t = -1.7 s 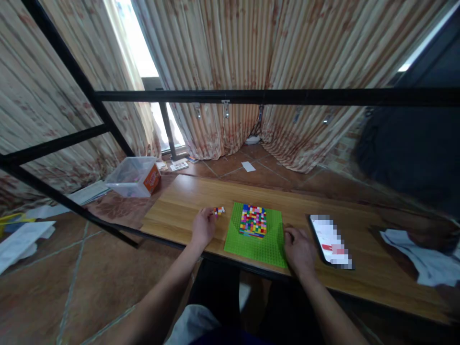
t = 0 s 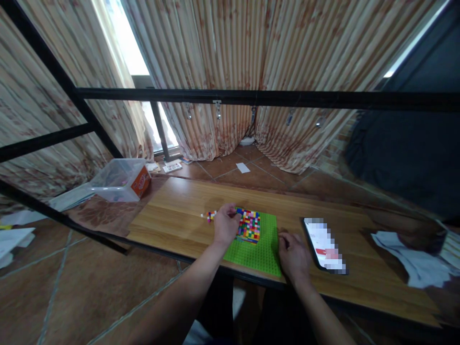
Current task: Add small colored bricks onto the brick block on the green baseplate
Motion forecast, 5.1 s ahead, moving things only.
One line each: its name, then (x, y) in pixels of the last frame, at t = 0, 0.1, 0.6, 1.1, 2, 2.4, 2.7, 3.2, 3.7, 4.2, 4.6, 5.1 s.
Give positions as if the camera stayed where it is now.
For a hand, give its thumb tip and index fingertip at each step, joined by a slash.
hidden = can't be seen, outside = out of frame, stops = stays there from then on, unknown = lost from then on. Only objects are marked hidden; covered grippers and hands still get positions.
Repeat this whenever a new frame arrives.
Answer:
left hand: (239, 216)/(237, 206) (239, 216)/(236, 205) (240, 216)/(236, 206) (239, 212)/(236, 206) (239, 210)/(244, 209) (239, 210)/(245, 210) (239, 210)/(245, 209) (198, 217)/(203, 209) (207, 215)/(212, 218) (260, 212)/(264, 213) stops

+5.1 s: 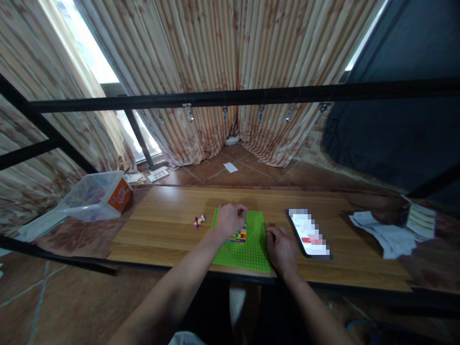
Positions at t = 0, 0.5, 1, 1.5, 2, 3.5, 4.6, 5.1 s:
left hand: (244, 213)/(249, 213) (243, 211)/(247, 213) (241, 213)/(246, 214) (243, 212)/(247, 207) (197, 230)/(194, 229) (195, 227)/(196, 223) (244, 216)/(249, 216) (246, 217)/(248, 220)

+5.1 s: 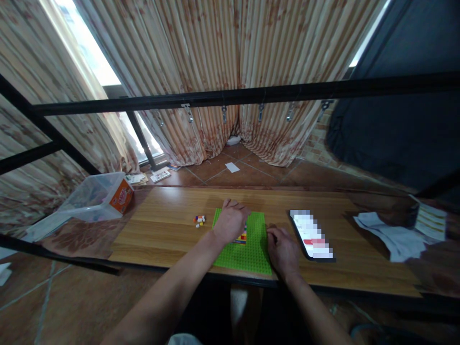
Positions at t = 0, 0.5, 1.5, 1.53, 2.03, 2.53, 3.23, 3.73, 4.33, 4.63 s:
left hand: (246, 218)/(248, 221) (244, 215)/(247, 219) (243, 216)/(248, 208) (243, 216)/(248, 208) (244, 217)/(248, 210) (242, 219)/(246, 206) (224, 217)/(228, 199) (207, 226)/(209, 215) (204, 230)/(211, 220) (207, 226)/(207, 221)
right hand: (271, 234)/(266, 234) (271, 234)/(266, 234) (256, 224)/(253, 221) (254, 223)/(251, 220) (248, 221)/(244, 219) unknown

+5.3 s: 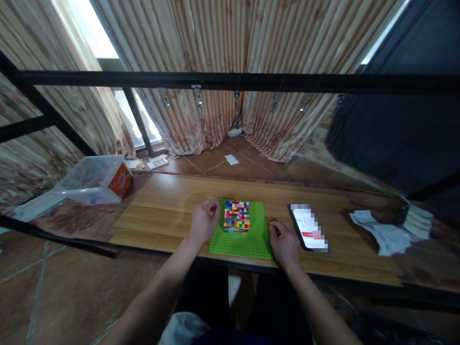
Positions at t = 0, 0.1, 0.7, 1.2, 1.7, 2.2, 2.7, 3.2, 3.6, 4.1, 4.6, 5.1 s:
left hand: (217, 208)/(220, 208) (221, 207)/(225, 204) (229, 207)/(232, 206) (227, 206)/(230, 205) (223, 205)/(227, 205) (226, 206)/(230, 205) (228, 209)/(231, 212) (228, 209)/(231, 201) (230, 209)/(233, 202) (211, 212)/(213, 201) (196, 214)/(201, 215) (207, 211)/(212, 213)

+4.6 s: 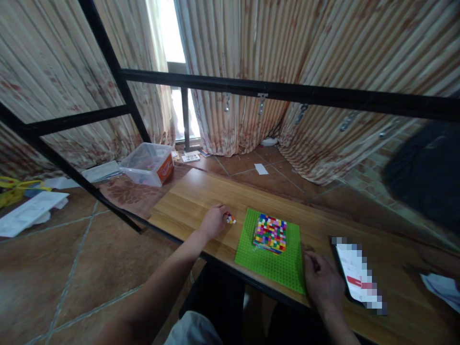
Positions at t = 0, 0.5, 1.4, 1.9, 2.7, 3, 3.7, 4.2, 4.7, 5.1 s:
left hand: (226, 216)/(231, 219) (241, 218)/(246, 221) (264, 222)/(269, 216) (267, 222)/(269, 215) (240, 224)/(247, 214) (233, 222)/(238, 222) (254, 221)/(257, 224) (270, 220)/(272, 223) stops

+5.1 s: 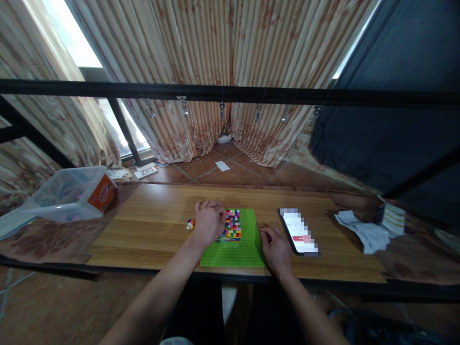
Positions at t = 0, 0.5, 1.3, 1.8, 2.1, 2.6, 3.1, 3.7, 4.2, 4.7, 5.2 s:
small orange brick: hidden hidden hidden hidden hidden (187, 227) (182, 229) (217, 226) (229, 216) (229, 214) hidden
left hand: (223, 214)/(226, 218) (225, 215)/(227, 212) (182, 231)/(187, 216) (186, 233)/(190, 216) (184, 234)/(186, 217) (185, 232)/(189, 225) (180, 227)/(183, 233) (179, 225)/(182, 230) stops
right hand: (264, 233)/(260, 233) (264, 233)/(260, 234) (265, 229)/(263, 228) (195, 227)/(189, 222) (190, 228)/(187, 228) (189, 227)/(187, 228) (182, 226)/(182, 227) (218, 226)/(216, 226) (229, 217)/(225, 219) (231, 217)/(226, 217) (229, 209)/(229, 209)

